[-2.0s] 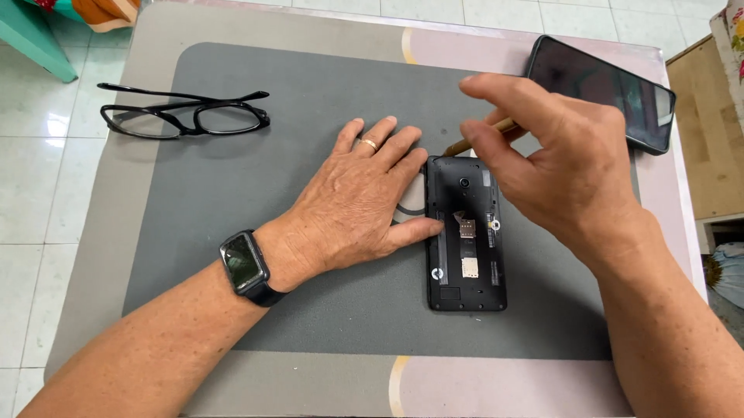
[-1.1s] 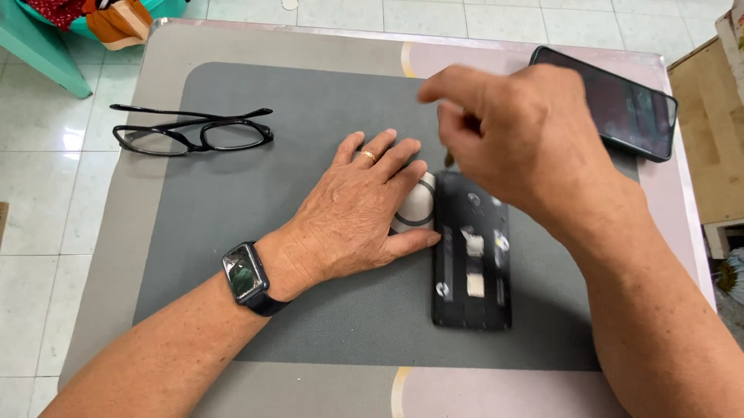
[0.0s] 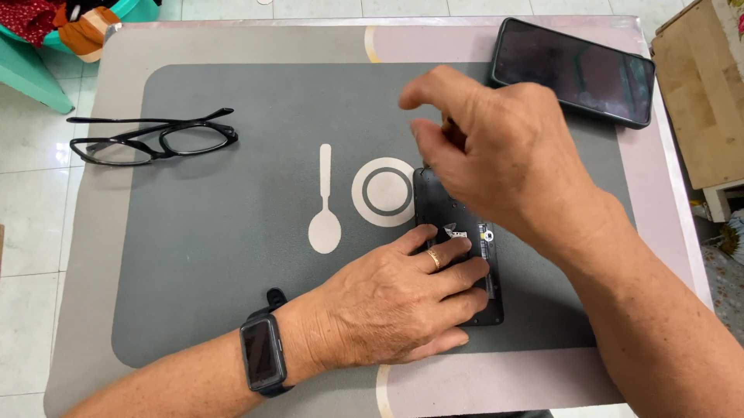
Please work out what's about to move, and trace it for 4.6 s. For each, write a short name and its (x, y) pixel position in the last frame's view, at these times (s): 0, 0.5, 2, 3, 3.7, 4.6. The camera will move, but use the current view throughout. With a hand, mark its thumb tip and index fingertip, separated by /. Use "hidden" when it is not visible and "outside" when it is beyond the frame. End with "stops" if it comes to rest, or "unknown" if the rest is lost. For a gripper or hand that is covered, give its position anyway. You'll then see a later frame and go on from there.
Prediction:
right hand: (425, 119)/(411, 103) (457, 127)/(415, 99) (432, 135)/(407, 84) (451, 143)/(398, 92) (420, 127)/(423, 95) (442, 133)/(403, 95)

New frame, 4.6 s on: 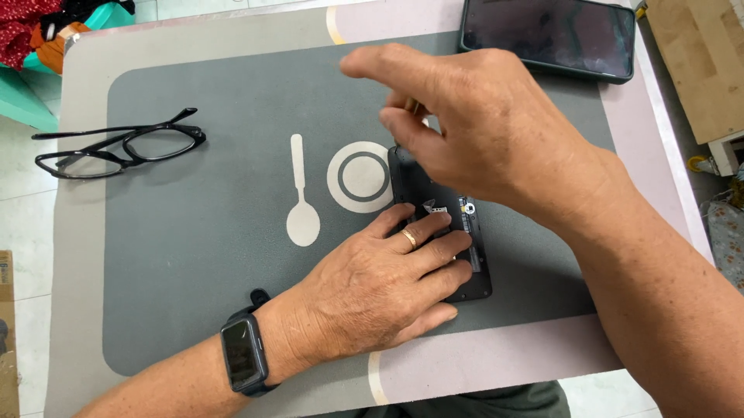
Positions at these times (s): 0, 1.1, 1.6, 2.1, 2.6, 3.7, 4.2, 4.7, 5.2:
left hand: (451, 310)/(462, 270) (449, 314)/(463, 270) (450, 313)/(464, 269) (449, 313)/(463, 268) (449, 313)/(464, 267) (450, 313)/(464, 268) (449, 312)/(463, 269) (451, 318)/(460, 274) (394, 212)/(371, 149)
right hand: (402, 107)/(353, 71) (413, 95)/(362, 66) (381, 120)/(340, 60) (418, 118)/(334, 60) (405, 106)/(356, 54) (411, 114)/(350, 60) (391, 111)/(353, 57) (411, 108)/(352, 50) (406, 103)/(358, 53)

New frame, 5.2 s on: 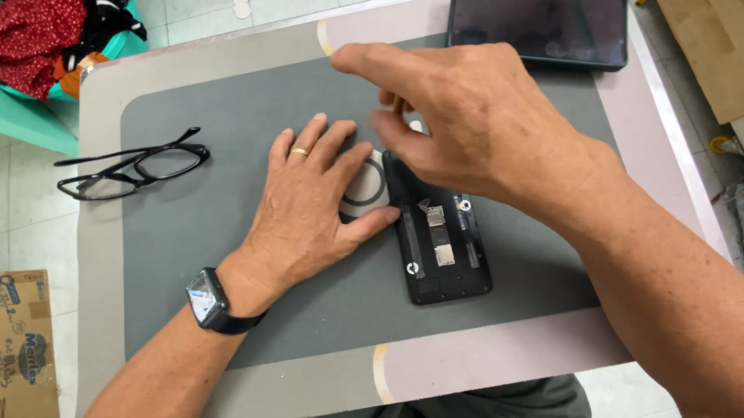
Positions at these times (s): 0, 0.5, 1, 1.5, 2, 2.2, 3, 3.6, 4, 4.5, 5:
gold precision screwdriver: (399, 107) (408, 96) (407, 100) (405, 106) (404, 104) (400, 105) (406, 103) (467, 162) (447, 172) stops
left hand: (394, 213)/(367, 153) (399, 215)/(368, 152) (408, 214)/(369, 152) (405, 214)/(370, 152) (405, 216)/(369, 153) (403, 236)/(373, 156) (410, 246)/(371, 162) (415, 248)/(378, 164) (415, 250)/(388, 159) (415, 250)/(395, 171) (415, 251)/(395, 172)
right hand: (394, 107)/(343, 64) (393, 95)/(361, 52) (399, 101)/(350, 60) (405, 97)/(349, 55) (403, 100)/(347, 58) (403, 112)/(339, 60) (406, 101)/(350, 66) (435, 139)/(435, 111) (411, 151)/(407, 140) (408, 153)/(401, 142) (410, 149)/(402, 145)

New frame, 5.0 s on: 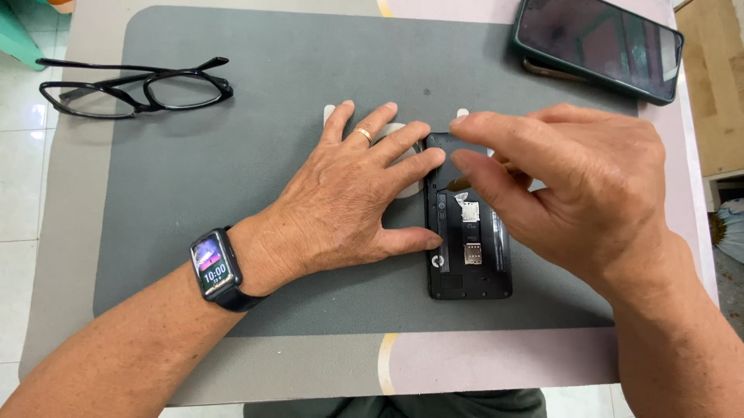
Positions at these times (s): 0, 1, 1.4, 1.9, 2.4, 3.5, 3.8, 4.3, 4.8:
gold precision screwdriver: (505, 170) (485, 175) (488, 154) (494, 155) (476, 168) (481, 165) (481, 167) (484, 168) (488, 163)
right hand: (468, 137)/(466, 130) (472, 141)/(424, 134) (450, 139)/(445, 103) (462, 144)/(454, 108) (489, 173)/(422, 123) (462, 167)/(446, 99) (455, 165)/(447, 105) (471, 163)/(446, 116) (480, 155)/(447, 110)

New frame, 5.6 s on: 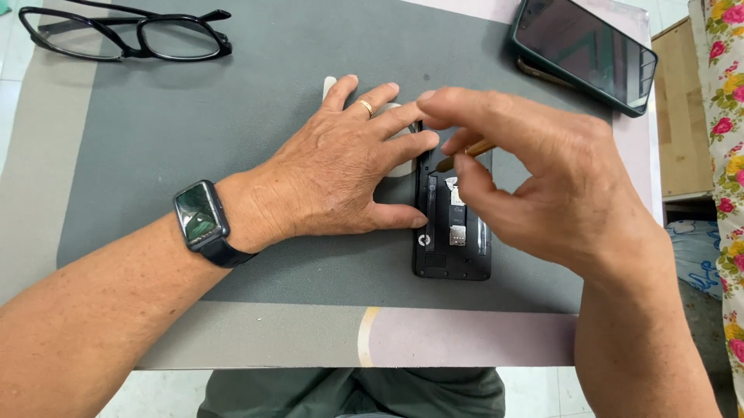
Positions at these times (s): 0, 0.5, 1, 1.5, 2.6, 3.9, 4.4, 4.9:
gold precision screwdriver: (474, 150) (471, 138) (489, 135) (489, 139) (490, 141) (493, 144) hidden hidden
black phone with back cover removed: (453, 200) (453, 199) (455, 197) (455, 199) (455, 201) (455, 201) (454, 209) (455, 226)
right hand: (483, 153)/(430, 110) (468, 142)/(424, 88) (459, 132)/(453, 90) (489, 130)/(449, 94) (457, 136)/(449, 98) (451, 135)/(463, 107) (490, 131)/(437, 106) (500, 167)/(427, 111)

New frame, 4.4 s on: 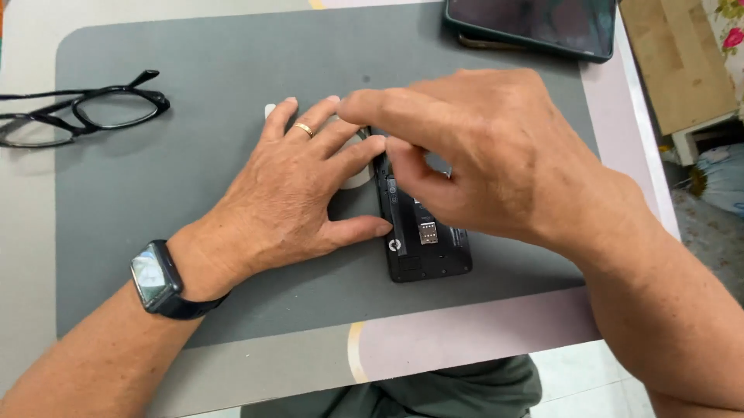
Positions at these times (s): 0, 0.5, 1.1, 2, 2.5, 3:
black phone with back cover removed: (420, 206) (426, 222) (426, 210) (419, 197) stops
right hand: (417, 126)/(350, 116) (435, 160)/(330, 127) (411, 124)/(356, 110) (400, 123)/(365, 115) (388, 129)/(372, 107) (399, 116)/(372, 104)

